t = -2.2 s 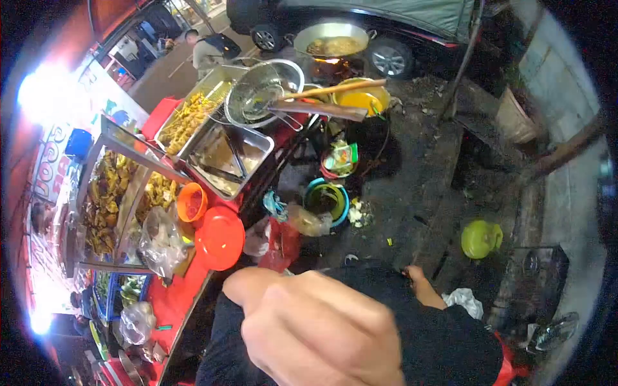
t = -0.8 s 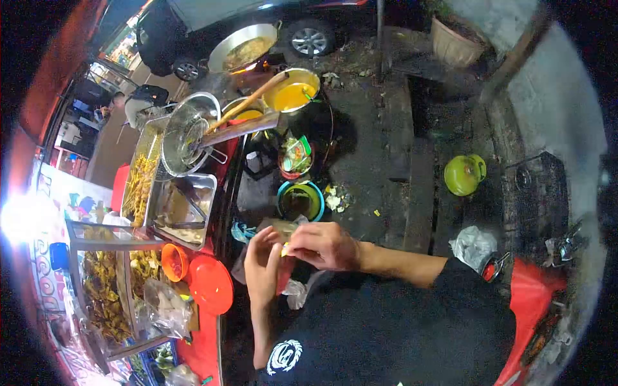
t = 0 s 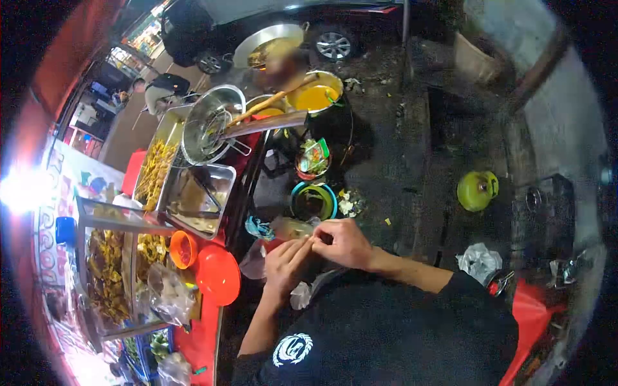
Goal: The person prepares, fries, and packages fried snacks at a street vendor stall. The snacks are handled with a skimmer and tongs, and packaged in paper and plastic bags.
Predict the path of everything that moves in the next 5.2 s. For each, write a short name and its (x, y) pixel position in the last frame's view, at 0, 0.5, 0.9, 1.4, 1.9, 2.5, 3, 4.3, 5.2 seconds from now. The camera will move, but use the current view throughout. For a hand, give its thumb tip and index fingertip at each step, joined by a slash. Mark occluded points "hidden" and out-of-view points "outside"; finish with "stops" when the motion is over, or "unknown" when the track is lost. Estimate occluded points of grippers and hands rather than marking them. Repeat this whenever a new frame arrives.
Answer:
small yellow candy packet: (306, 236) (307, 232) (251, 380) outside outside (205, 375) (236, 219) hidden hidden
left hand: (308, 255)/(310, 240) (304, 243)/(300, 236) outside outside outside (192, 358)/(210, 351) (234, 229)/(226, 203) outside outside
right hand: (315, 243)/(318, 237) (311, 231)/(312, 234) (319, 218)/(320, 218) (328, 220)/(330, 218) (330, 219)/(331, 217) (328, 220)/(330, 215) (333, 227)/(334, 220) unknown

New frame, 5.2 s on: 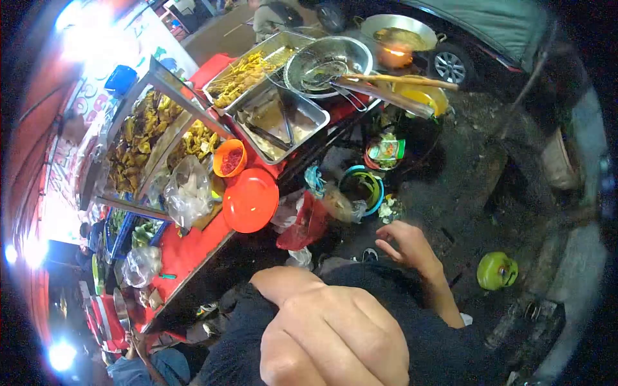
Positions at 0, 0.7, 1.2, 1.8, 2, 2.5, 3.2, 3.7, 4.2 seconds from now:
left hand: outside outside (130, 381)/(127, 383) (117, 366)/(116, 368) (114, 359)/(112, 360) (117, 357)/(116, 360) (120, 361)/(117, 361) (105, 355)/(103, 349) (120, 309)/(118, 304)
right hand: (380, 245)/(384, 233) outside (129, 367)/(126, 370) (117, 358)/(115, 358) (113, 348)/(112, 350) (114, 346)/(114, 347) (116, 349)/(116, 351) (122, 352)/(115, 351) (123, 320)/(107, 308)

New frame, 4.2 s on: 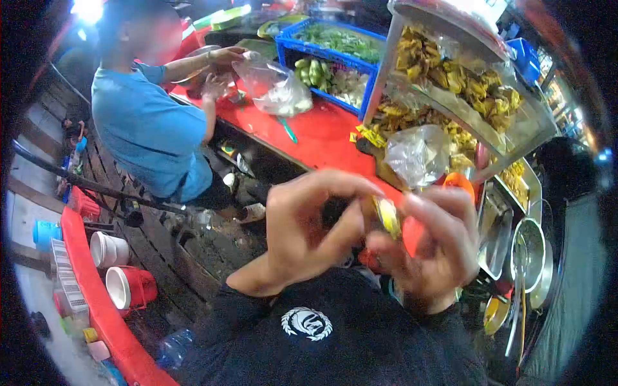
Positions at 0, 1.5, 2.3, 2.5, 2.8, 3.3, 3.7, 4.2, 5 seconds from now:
small yellow candy packet: (388, 217) (306, 205) (326, 213) (326, 216) (333, 219) hidden hidden hidden hidden
metal ladle with light wooden handle: (523, 294) (523, 294) (523, 294) (523, 294) (523, 294) (523, 294) (523, 294) (516, 305) (510, 288)
wire skimmer with dark wooden handle: (517, 288) (517, 288) (517, 288) (517, 288) (517, 288) (517, 288) (517, 288) (517, 288) (511, 272)
left hand: (364, 206)/(370, 193) (301, 208)/(302, 194) (321, 217)/(324, 206) (321, 222)/(325, 208) (326, 223)/(331, 209) (369, 259)/(364, 257) (353, 259)/(336, 252) (430, 332)/(427, 328) (514, 320)/(510, 317)
right hand: (365, 247)/(401, 210) (324, 212)/(321, 205) (334, 220)/(335, 208) (335, 223)/(336, 210) (342, 231)/(344, 220) (428, 310)/(426, 304) unknown

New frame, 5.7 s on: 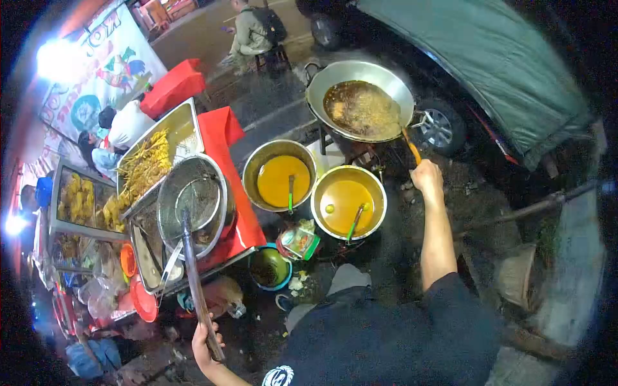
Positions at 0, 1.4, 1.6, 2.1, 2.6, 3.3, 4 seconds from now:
metal ladle with light wooden handle: (407, 138) (371, 133) (373, 137) (376, 144) (382, 143) (371, 147) (375, 132)
wire skimmer with dark wooden handle: (189, 246) (196, 251) (197, 248) (198, 249) (187, 234) (214, 201) (201, 252)
left hand: (201, 324)/(208, 314) (215, 314)/(218, 304) (220, 311)/(222, 300) (220, 308)/(222, 298) (222, 314)/(218, 302) (235, 307)/(228, 292) (223, 321)/(224, 311)
right hand: (419, 171)/(420, 171) (413, 149)/(410, 154) (397, 158)/(399, 162) (407, 179)/(407, 175) (414, 187)/(416, 180) (392, 185)/(396, 176) (393, 154)/(394, 154)

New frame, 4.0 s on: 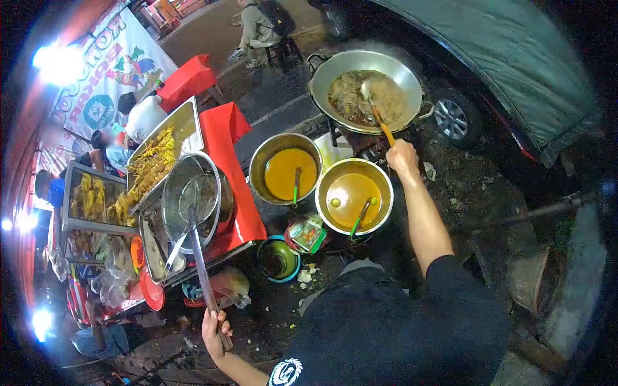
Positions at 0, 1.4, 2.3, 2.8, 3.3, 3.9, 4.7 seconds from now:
metal ladle with light wooden handle: (381, 124) (390, 126) (385, 138) (388, 136) (397, 139) (429, 131) (420, 125)
wire skimmer with dark wooden handle: (197, 246) (198, 242) (198, 253) (199, 244) (193, 240) (329, 111) (350, 121)
golden fried chicken piece: hidden hidden (387, 101) (387, 101) (387, 101) (387, 101) (372, 98)
left hand: (212, 312)/(214, 303) (216, 306)/(217, 300) (218, 310)/(220, 300) (219, 305)/(219, 295) (226, 315)/(221, 304) (335, 154)/(325, 152) (350, 152)/(355, 156)
right hand: (393, 148)/(395, 148) (403, 151)/(404, 152) (396, 166)/(399, 166) (407, 156)/(409, 161) (427, 163)/(428, 166) (439, 166)/(441, 165) (435, 167)/(435, 163)

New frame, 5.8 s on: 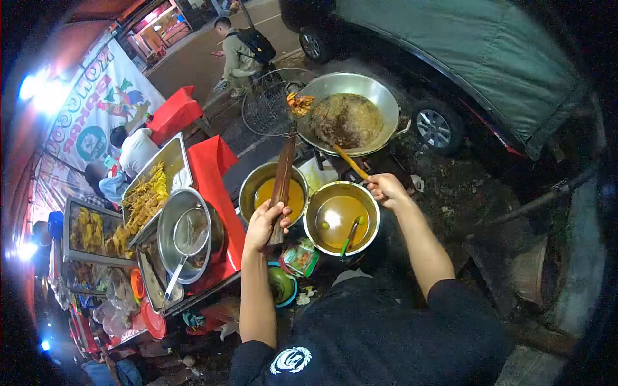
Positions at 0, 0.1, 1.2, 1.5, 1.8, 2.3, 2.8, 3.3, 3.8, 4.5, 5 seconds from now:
metal ladle with light wooden handle: (348, 159) (349, 156) (355, 147) (353, 150) (347, 143) (354, 148) (372, 137) (371, 147) (351, 135) (343, 137) (352, 129)
wire skimmer with dark wooden handle: (288, 150) (286, 148) (281, 154) (278, 156) (274, 154) (274, 158) (280, 162) (283, 166) (289, 159) (275, 158) (279, 159)
golden fried chicken piece: (299, 103) (299, 100) (292, 112) (291, 109) (285, 108) (283, 116) (289, 120) (291, 124) (297, 116) (282, 119) (287, 122)
left hand: (281, 202)/(283, 202) (279, 203)/(282, 202) (273, 215)/(276, 212) (270, 217)/(274, 213) (266, 217)/(269, 213) (266, 219)/(269, 216) (270, 221)/(273, 219) (275, 224)/(278, 224) (279, 221)/(284, 219) (270, 222)/(272, 219) (271, 221)/(275, 217)
right hand: (370, 178)/(369, 182) (362, 180)/(361, 184) (366, 176)/(365, 182) (362, 175)/(363, 179) (356, 169)/(357, 171) (378, 173)/(375, 174) (391, 160)/(393, 160) (393, 169)/(394, 167) (370, 149)/(369, 152) (343, 160)/(345, 164) (362, 152)/(364, 153)

